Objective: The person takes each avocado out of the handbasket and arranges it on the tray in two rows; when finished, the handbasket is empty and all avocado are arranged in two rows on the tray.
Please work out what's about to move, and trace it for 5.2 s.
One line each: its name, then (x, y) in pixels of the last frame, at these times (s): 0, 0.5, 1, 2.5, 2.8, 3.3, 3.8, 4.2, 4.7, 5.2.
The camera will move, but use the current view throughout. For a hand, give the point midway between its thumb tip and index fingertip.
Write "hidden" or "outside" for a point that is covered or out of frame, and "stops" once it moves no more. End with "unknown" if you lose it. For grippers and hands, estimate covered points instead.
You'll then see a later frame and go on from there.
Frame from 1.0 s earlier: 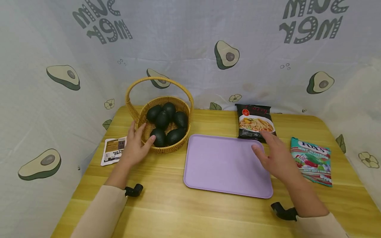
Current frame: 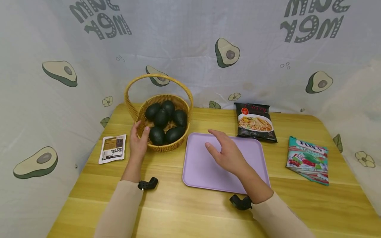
dark green avocado: (157, 136) (157, 136) (157, 136) (155, 136) (155, 138) (155, 133) (160, 122) (168, 123) (188, 124) (201, 126)
left hand: (150, 124) (149, 125) (150, 126) (149, 129) stops
right hand: (214, 138) (199, 136) (177, 132) (159, 135) (159, 137) (159, 132) (165, 122) (174, 122) (195, 124) (209, 125)

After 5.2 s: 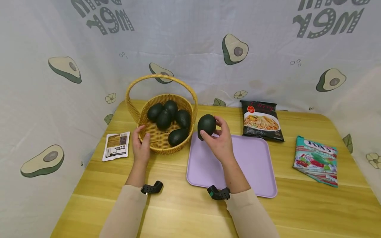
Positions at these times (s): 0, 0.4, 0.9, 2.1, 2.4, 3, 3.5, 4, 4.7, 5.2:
dark green avocado: (206, 126) (203, 134) (201, 137) stops
dark green avocado: (178, 137) (178, 137) (178, 137) (178, 137) (178, 137) (177, 137) (173, 135) (170, 135) (168, 135) (171, 130)
right hand: (215, 124) (211, 130) (206, 133) (208, 129) (200, 126) (182, 134) (177, 133) (174, 135) (170, 135) (176, 128)

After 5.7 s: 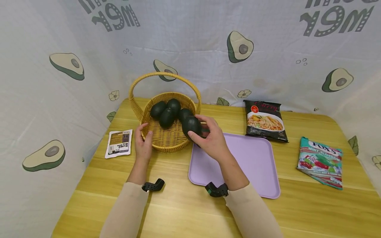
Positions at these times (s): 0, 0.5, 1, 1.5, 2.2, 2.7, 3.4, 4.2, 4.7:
dark green avocado: (191, 127) (217, 133) (230, 138) (233, 140) (232, 140) (223, 138) (222, 138) (235, 140) (235, 140)
right hand: (199, 125) (226, 127) (239, 130) (241, 132) (242, 131) (237, 130) (232, 132) (242, 133) (242, 133)

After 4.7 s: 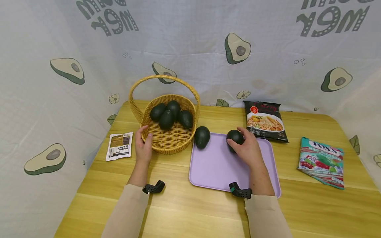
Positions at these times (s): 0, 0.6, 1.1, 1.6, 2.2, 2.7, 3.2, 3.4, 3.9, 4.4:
right hand: (241, 134) (241, 134) (241, 130) (202, 133) (173, 120) (173, 114) (171, 116) (171, 117) (168, 114) (173, 114)

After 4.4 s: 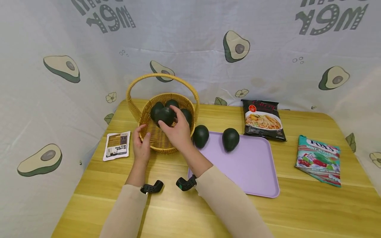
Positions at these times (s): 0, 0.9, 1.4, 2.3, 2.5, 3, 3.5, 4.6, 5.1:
dark green avocado: (165, 117) (196, 126) (222, 128) (265, 142) (268, 147) (266, 149) (264, 145) (264, 143) (265, 142)
right hand: (171, 113) (202, 123) (230, 123) (274, 134) (276, 139) (276, 140) (271, 138) stops

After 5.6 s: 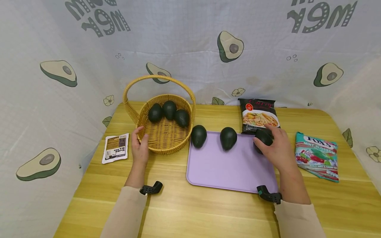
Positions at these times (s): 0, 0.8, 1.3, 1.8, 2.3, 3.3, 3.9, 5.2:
dark green avocado: (182, 118) (182, 118) (182, 118) hidden hidden (167, 131) (164, 127) (181, 132)
right hand: (268, 132) (213, 140) (181, 131) (169, 118) (172, 114) (168, 132) (166, 128) (185, 132)

